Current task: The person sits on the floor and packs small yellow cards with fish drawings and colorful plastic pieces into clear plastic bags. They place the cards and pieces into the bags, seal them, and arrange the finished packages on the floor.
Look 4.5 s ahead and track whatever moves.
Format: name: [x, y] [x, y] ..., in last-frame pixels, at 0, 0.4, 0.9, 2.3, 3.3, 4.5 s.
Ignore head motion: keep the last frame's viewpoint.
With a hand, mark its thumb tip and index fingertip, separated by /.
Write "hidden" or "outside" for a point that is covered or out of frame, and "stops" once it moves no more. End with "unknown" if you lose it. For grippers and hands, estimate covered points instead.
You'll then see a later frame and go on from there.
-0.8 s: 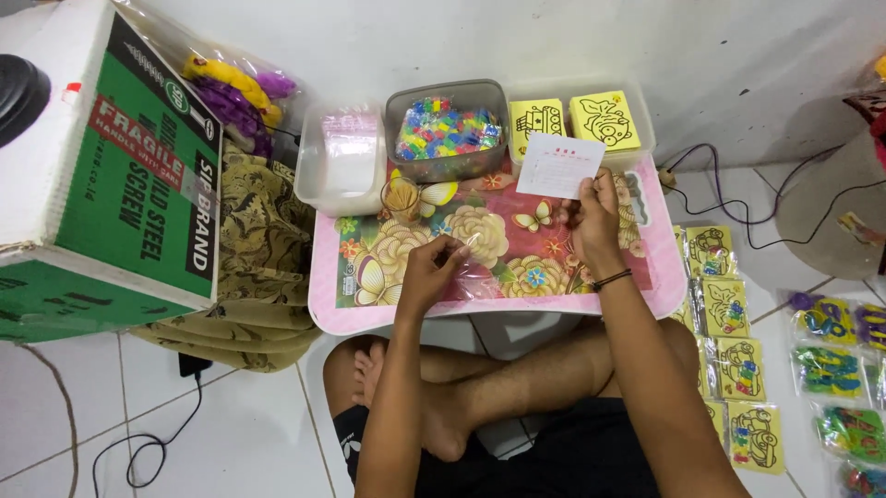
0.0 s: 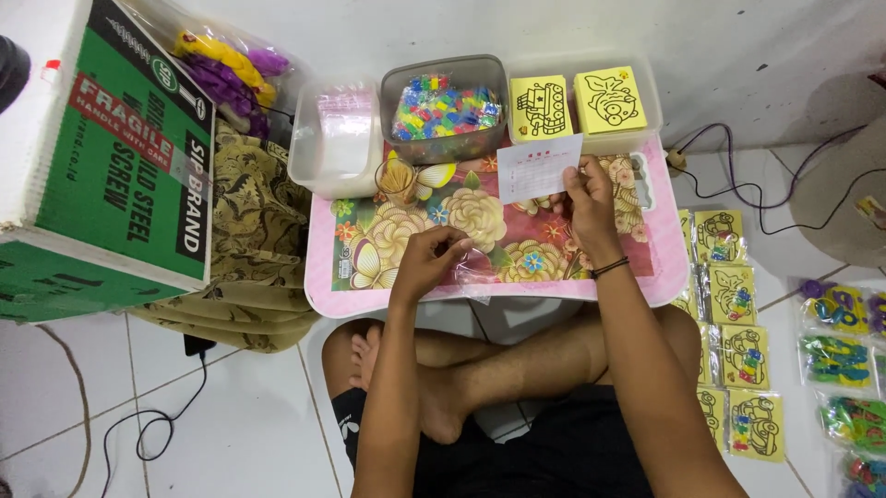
yellow fish card with white back: [539, 169] [531, 176] [526, 183] [509, 213] [502, 228] [525, 220]
left hand: [473, 245]/[470, 249] [467, 242]/[469, 249] [466, 243]/[468, 249] [469, 246]/[470, 251] [469, 249]/[460, 263] [469, 258]/[471, 268]
right hand: [569, 164]/[562, 168] [565, 167]/[558, 177] [559, 170]/[551, 172] [536, 195]/[534, 186] [514, 230]/[516, 203] [536, 212]/[530, 199]

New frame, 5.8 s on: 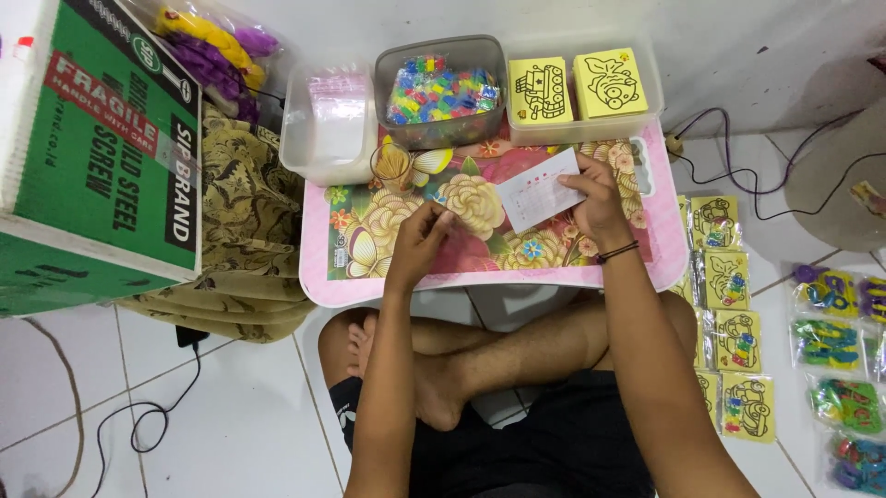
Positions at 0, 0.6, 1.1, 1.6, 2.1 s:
yellow fish card with white back: [541, 190] [527, 184] [523, 183] [507, 198] [492, 203]
small clear plastic bag: [479, 221] [474, 210] [472, 199] [495, 204] [496, 202]
left hand: [450, 216]/[456, 226] [415, 205]/[439, 204] [443, 218]/[456, 224] [464, 225]/[464, 215] [458, 225]/[459, 221]
right hand: [560, 180]/[555, 164] [553, 202]/[555, 189] [536, 194]/[541, 174] [538, 188]/[540, 172] [534, 196]/[534, 183]

